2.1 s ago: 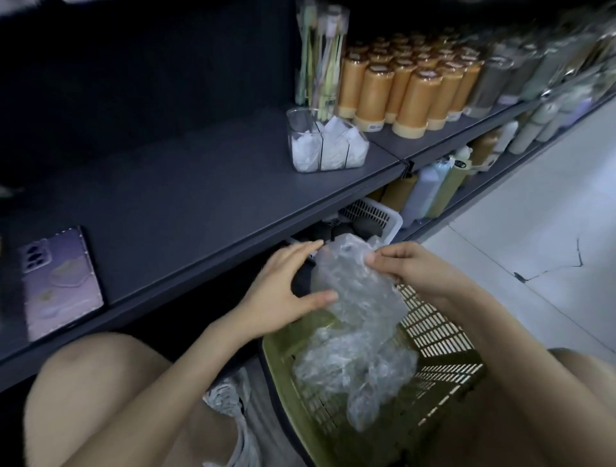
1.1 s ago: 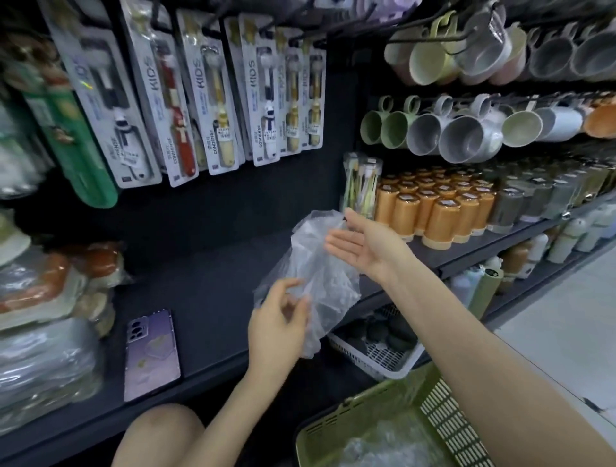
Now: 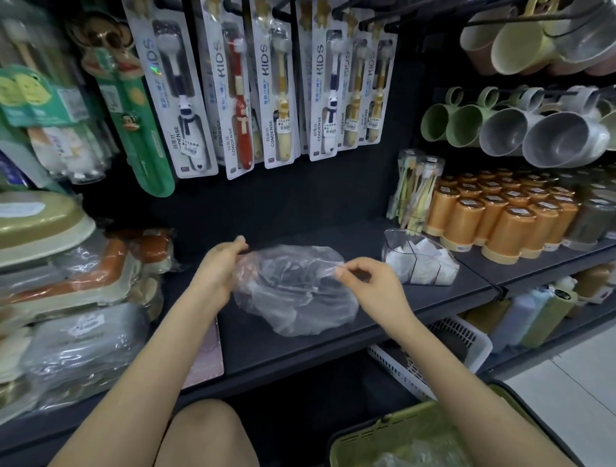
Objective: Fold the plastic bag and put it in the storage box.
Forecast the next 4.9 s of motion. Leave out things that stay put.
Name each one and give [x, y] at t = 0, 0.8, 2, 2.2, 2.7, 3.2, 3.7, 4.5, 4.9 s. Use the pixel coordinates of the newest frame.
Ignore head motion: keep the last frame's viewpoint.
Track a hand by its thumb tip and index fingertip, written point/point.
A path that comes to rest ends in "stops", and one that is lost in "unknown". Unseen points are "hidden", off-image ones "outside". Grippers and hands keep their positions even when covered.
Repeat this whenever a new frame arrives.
translucent plastic bag: [295, 289] [344, 299] [307, 295] [303, 299] [306, 307] [295, 308] [308, 302] [311, 273] [316, 272]
left hand: [247, 238]/[250, 244] [293, 268]/[291, 265] [269, 224]/[272, 240] [246, 231]/[246, 236] [233, 229]/[238, 227] [231, 229]/[235, 230] [245, 234]/[245, 232] [265, 284]/[269, 300] [291, 290]/[289, 297]
right hand: [335, 269]/[335, 275] [407, 250]/[405, 275] [370, 308]/[372, 310] [400, 313]/[404, 318] [421, 295]/[437, 317] [403, 310]/[411, 304] [426, 263]/[414, 240] [338, 304]/[338, 318] [331, 304]/[330, 318]

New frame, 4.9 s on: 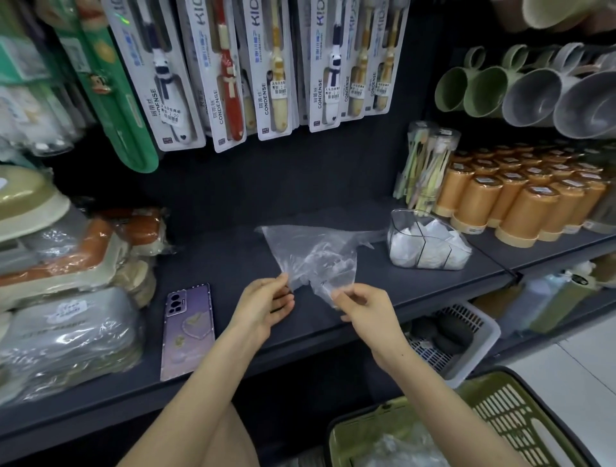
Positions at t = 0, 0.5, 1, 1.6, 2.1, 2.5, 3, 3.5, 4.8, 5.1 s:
translucent plastic bag: [316, 256] [313, 267] [301, 279] [316, 283] [309, 292] [292, 299] [292, 295] [279, 286] [295, 285] [300, 284]
left hand: [289, 274]/[287, 282] [257, 272]/[258, 268] [229, 282]/[237, 291] [238, 291]/[238, 293] [239, 299]/[243, 307] [236, 313]/[242, 317] [239, 317]/[232, 312] [228, 295]/[234, 299] [269, 276]/[267, 262] [277, 279]/[265, 257]
right hand: [332, 290]/[330, 305] [379, 297]/[377, 297] [387, 299]/[388, 281] [408, 275]/[403, 280] [397, 292]/[393, 298] [297, 259]/[293, 251] [257, 266]/[258, 255] [265, 256]/[260, 242] [318, 278]/[323, 263] [320, 294]/[328, 295]

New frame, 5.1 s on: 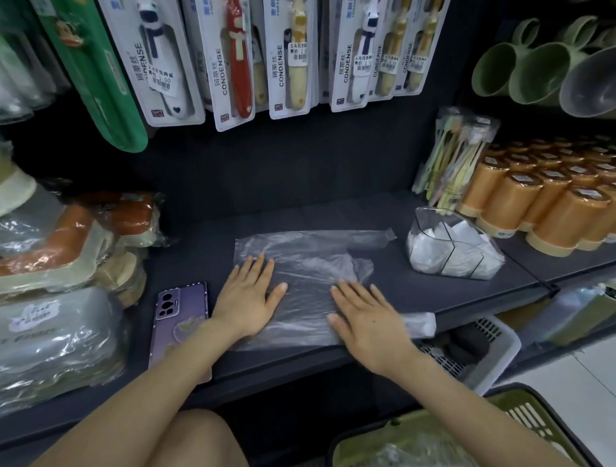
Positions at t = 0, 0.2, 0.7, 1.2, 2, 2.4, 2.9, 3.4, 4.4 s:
translucent plastic bag: [308, 287] [301, 290] [311, 292] [308, 305] [307, 298] [298, 295] [305, 295] [314, 295] [324, 294]
left hand: [282, 280]/[270, 254] [272, 254]/[266, 240] [276, 248]/[262, 228] [279, 361]/[289, 312] [245, 270]/[265, 301] [240, 260]/[249, 282] [275, 278]/[272, 263] [294, 300]/[276, 260] [301, 296]/[285, 260]
right hand: [332, 302]/[338, 300] [326, 251]/[333, 245] [341, 250]/[343, 232] [349, 318]/[354, 335] [344, 288]/[381, 305] [329, 265]/[360, 266] [324, 269]/[349, 270] [344, 243]/[353, 256] [344, 311]/[344, 320]

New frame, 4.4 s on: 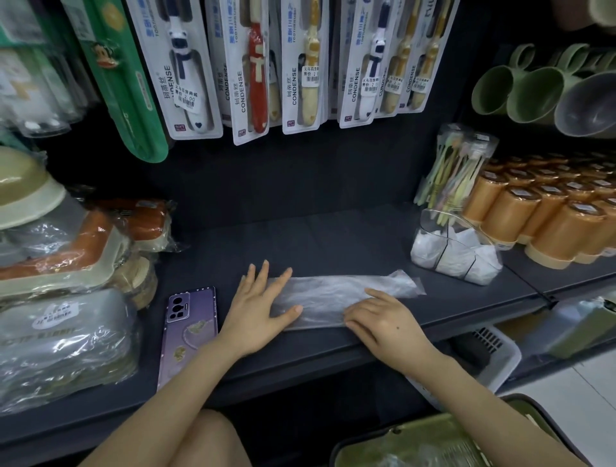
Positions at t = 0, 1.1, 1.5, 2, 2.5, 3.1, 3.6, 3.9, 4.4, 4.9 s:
translucent plastic bag: [329, 300] [342, 311] [351, 314] [357, 317] [370, 334] [370, 335] [344, 285] [338, 285] [336, 304] [352, 313]
left hand: [307, 302]/[292, 267] [294, 283]/[287, 273] [332, 307]/[316, 276] [337, 312]/[321, 278] [350, 319]/[339, 271] [387, 363]/[391, 325] [351, 293]/[353, 287] [348, 299]/[348, 281] [326, 274]/[325, 271] [334, 272]/[331, 259]
right hand: [348, 317]/[348, 326] [370, 297]/[362, 303] [379, 276]/[368, 273] [413, 323]/[393, 291] [419, 344]/[440, 327] [420, 357]/[417, 353] [362, 296]/[365, 289] [358, 295]/[356, 304] [359, 313]/[361, 321] [382, 315]/[383, 320]

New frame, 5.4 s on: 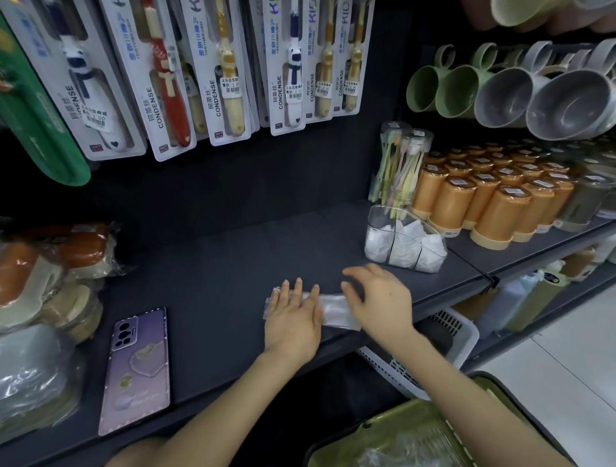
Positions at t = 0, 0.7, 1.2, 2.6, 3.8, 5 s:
translucent plastic bag: [327, 310] [325, 307] [325, 305] [347, 328] [434, 267] [381, 308]
clear divided storage box: [404, 241] [404, 241] [404, 241] [404, 241] [404, 238] [397, 303]
left hand: [317, 300]/[314, 277] [304, 296]/[309, 272] [305, 294]/[301, 269] [347, 301]/[353, 309] [382, 252]/[372, 210] [388, 340]/[376, 264]

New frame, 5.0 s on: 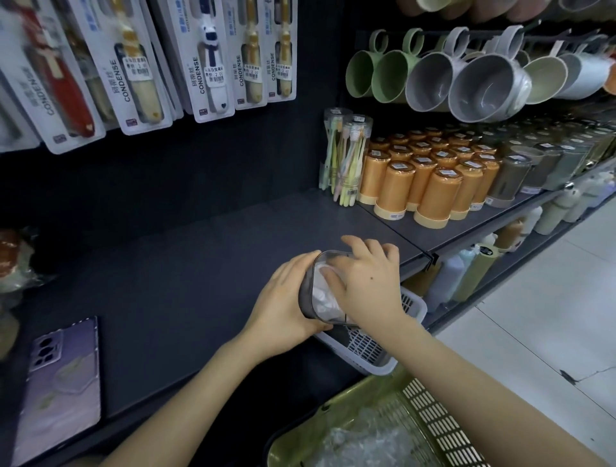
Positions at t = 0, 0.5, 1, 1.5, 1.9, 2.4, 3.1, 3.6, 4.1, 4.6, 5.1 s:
clear divided storage box: [337, 287] [340, 289] [343, 288] [355, 240] [364, 231] [365, 237] stops
translucent plastic bag: hidden hidden hidden hidden outside outside outside [380, 444] [401, 458] [322, 430] [255, 407]
left hand: [332, 324]/[318, 251] [332, 324]/[318, 250] [331, 323]/[322, 251] [344, 260]/[320, 213] [356, 252]/[321, 215] [312, 345]/[303, 306] [310, 345]/[314, 304] [362, 411]/[331, 327] [313, 351]/[324, 359] [258, 320]/[268, 337] [186, 292]/[201, 314]
right hand: [328, 269]/[338, 280] [318, 323]/[326, 283] [309, 310]/[320, 279] [417, 349]/[427, 345] [405, 405]/[412, 397] outside outside [372, 387]/[393, 386] [448, 307]/[427, 311] [389, 333]/[389, 297] [336, 318]/[335, 323]

